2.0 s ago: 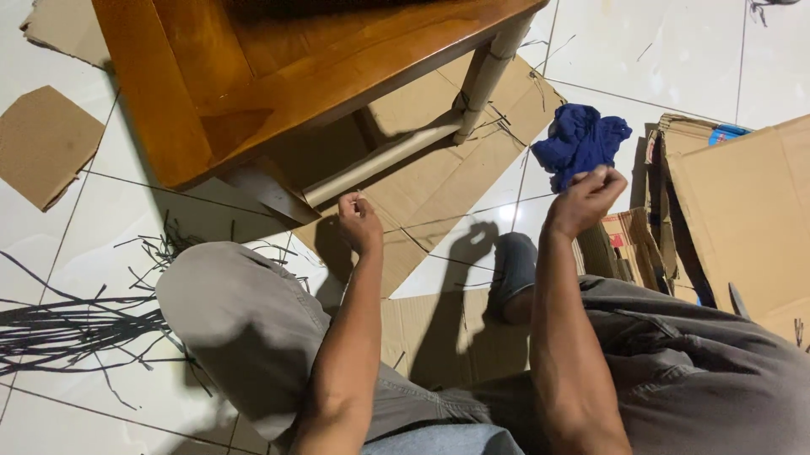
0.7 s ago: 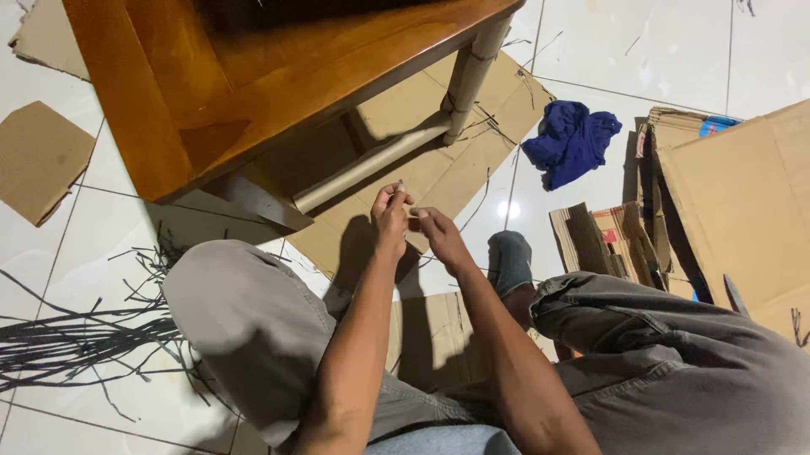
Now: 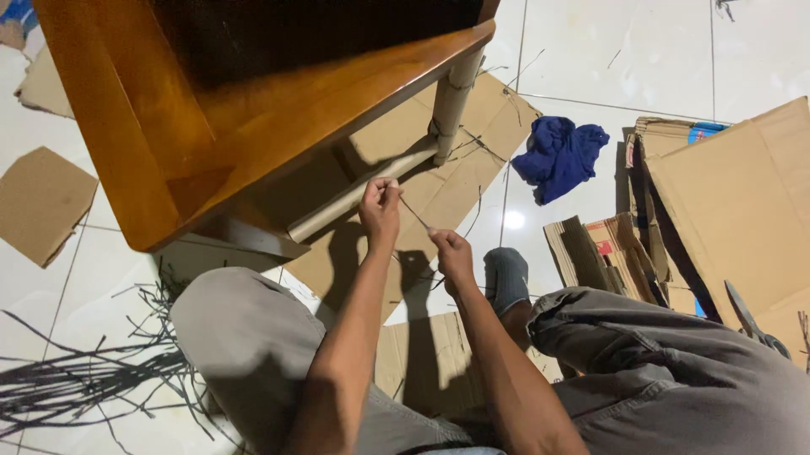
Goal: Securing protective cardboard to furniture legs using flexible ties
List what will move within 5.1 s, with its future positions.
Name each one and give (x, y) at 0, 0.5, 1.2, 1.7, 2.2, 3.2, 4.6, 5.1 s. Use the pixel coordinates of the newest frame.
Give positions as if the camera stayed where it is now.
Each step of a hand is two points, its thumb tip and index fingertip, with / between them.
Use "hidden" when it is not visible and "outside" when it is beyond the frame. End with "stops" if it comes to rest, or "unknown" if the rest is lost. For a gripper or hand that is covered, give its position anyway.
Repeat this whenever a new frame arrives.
thin black tie: (427, 226) (453, 230) (435, 186) (425, 182) (427, 185) (431, 185) (443, 177) (434, 187)
left hand: (395, 182)/(394, 182) (413, 185)/(421, 166) (418, 181)/(413, 175) (412, 192)/(413, 185) (396, 181)/(393, 174) (428, 182)/(413, 183) (420, 189)/(421, 182) (419, 205)/(417, 188)
right hand: (431, 232)/(433, 239) (457, 236)/(455, 241) (439, 186)/(436, 190) (431, 164)/(434, 168) (433, 169)/(435, 171) (434, 177)/(433, 185) (461, 172)/(450, 180) (430, 193)/(440, 163)

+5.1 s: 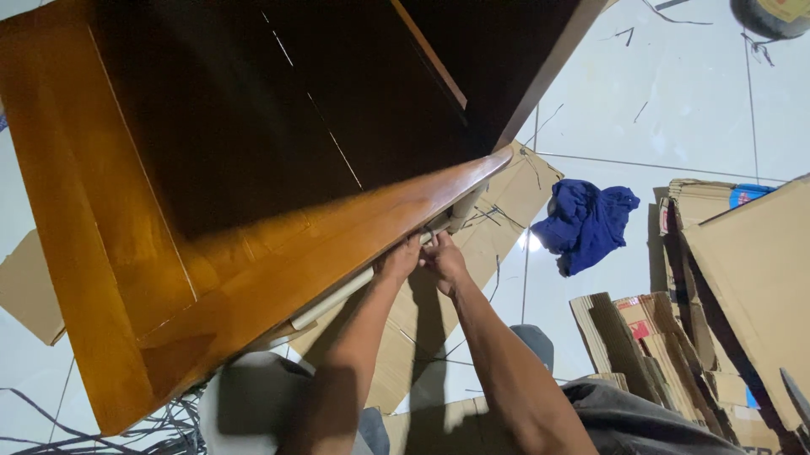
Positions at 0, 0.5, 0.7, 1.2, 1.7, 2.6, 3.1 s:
left hand: (416, 254)/(412, 238) (406, 256)/(405, 235) (417, 239)/(412, 230) (405, 236)/(408, 225) (400, 236)/(409, 227) (413, 242)/(425, 231) (419, 240)/(422, 237)
right hand: (424, 254)/(433, 219) (426, 249)/(423, 231) (430, 248)/(436, 218) (427, 244)/(425, 236) (427, 245)/(424, 249) stops

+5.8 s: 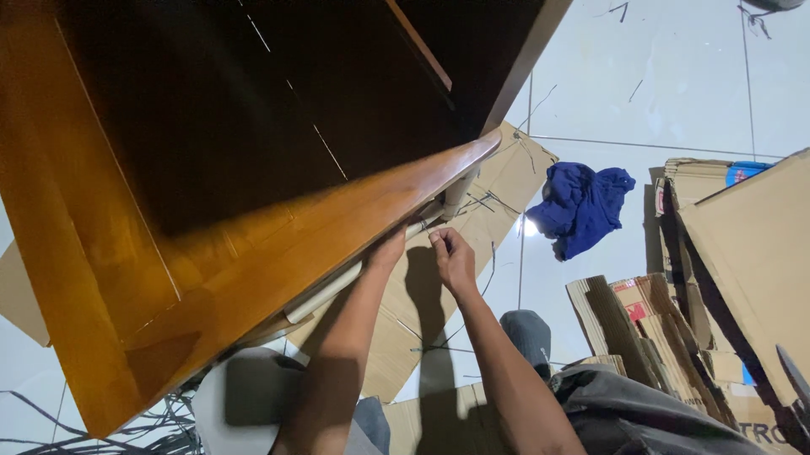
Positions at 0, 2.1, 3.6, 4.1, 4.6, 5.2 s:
left hand: (383, 232)/(384, 218) (400, 229)/(406, 223) (417, 236)/(410, 221) (394, 234)/(398, 214) (392, 228)/(396, 211) (396, 231)/(393, 221)
right hand: (432, 237)/(431, 239) (432, 224)/(435, 221) (429, 227)/(429, 222) (427, 229)/(426, 225) (427, 232)/(427, 233) (429, 237)/(429, 238)

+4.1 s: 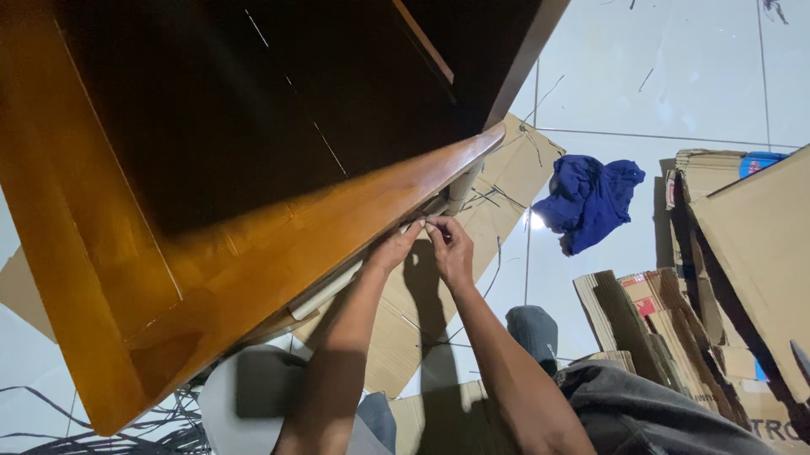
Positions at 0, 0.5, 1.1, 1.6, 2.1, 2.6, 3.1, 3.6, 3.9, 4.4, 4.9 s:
thin black tie: (496, 270) (496, 270) (496, 270) (496, 270) (496, 270) (479, 282) (459, 317) (456, 320) (459, 319) (455, 302) (412, 282)
left hand: (396, 231)/(399, 211) (394, 226)/(398, 208) (398, 229)/(395, 218) (404, 225)/(400, 216) (412, 222)/(405, 220) (383, 239)/(378, 233) (361, 246)/(354, 241) (364, 246)/(366, 234) (367, 242)/(369, 234) (365, 239)/(365, 236) (366, 234)/(357, 236)
right hand: (428, 227)/(428, 223) (429, 230)/(429, 231) (431, 234)/(431, 236) (425, 248)/(425, 250) (448, 281)/(451, 276) (465, 301)/(473, 282) (464, 314)/(476, 311) (457, 319)/(468, 317) (466, 313)/(469, 313) (459, 295)/(457, 296) (415, 276)/(415, 277)

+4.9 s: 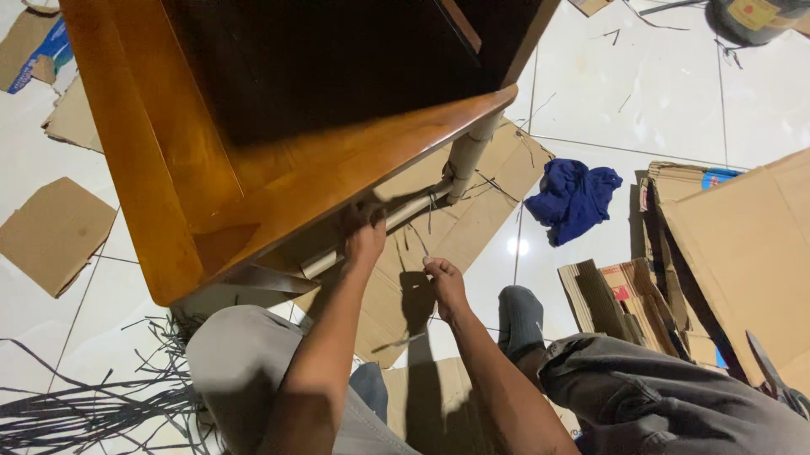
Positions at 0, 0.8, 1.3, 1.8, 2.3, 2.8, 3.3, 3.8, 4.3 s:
thin black tie: (428, 258) (401, 252) (403, 247) (394, 233) (396, 239) (399, 238) (395, 244) (401, 237) (410, 243)
left hand: (382, 220)/(371, 223) (390, 231)/(378, 231) (377, 230)/(381, 226) (382, 237)/(391, 230) (400, 236)/(387, 239) (396, 231)/(383, 242) (385, 237)/(385, 237) (389, 239)/(398, 231) (406, 239)/(408, 225)
right hand: (425, 262)/(424, 263) (399, 243)/(397, 232) (406, 245)/(404, 244) (395, 229)/(398, 239) (399, 207)/(397, 211) (424, 225)/(417, 231) (399, 256)/(395, 245) (406, 245)/(399, 248) (414, 253)/(413, 256)

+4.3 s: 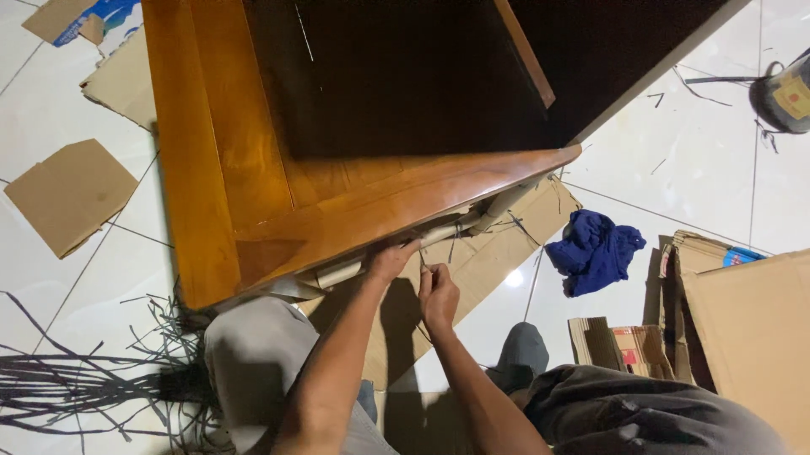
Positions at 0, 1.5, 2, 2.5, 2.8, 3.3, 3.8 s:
left hand: (416, 251)/(420, 237) (410, 256)/(421, 245) (409, 249)/(412, 244) (400, 255)/(409, 241) (399, 254)/(412, 244) (394, 253)/(413, 241) (403, 248)/(415, 231)
right hand: (426, 269)/(424, 272) (426, 256)/(424, 256) (441, 252)/(438, 251) (425, 252)/(425, 251) (432, 252)/(435, 247) (426, 253)/(427, 253) (430, 254)/(429, 258)

